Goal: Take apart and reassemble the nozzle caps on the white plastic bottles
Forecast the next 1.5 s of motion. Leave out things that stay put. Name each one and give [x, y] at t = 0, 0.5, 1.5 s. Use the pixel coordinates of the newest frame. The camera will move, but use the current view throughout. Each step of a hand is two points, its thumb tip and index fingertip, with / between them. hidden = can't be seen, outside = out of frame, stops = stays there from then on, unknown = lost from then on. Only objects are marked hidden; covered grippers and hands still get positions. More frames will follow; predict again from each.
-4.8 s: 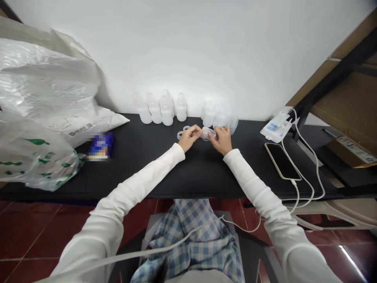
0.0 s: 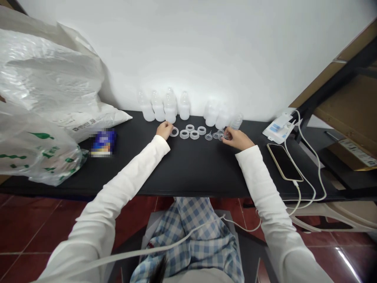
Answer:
white screw collar ring: [194, 134] [194, 134] [173, 134]
white screw collar ring: [201, 130] [201, 130] [175, 127]
right hand: [223, 139]/[226, 136] [223, 130]/[230, 134] [229, 123]/[228, 132]

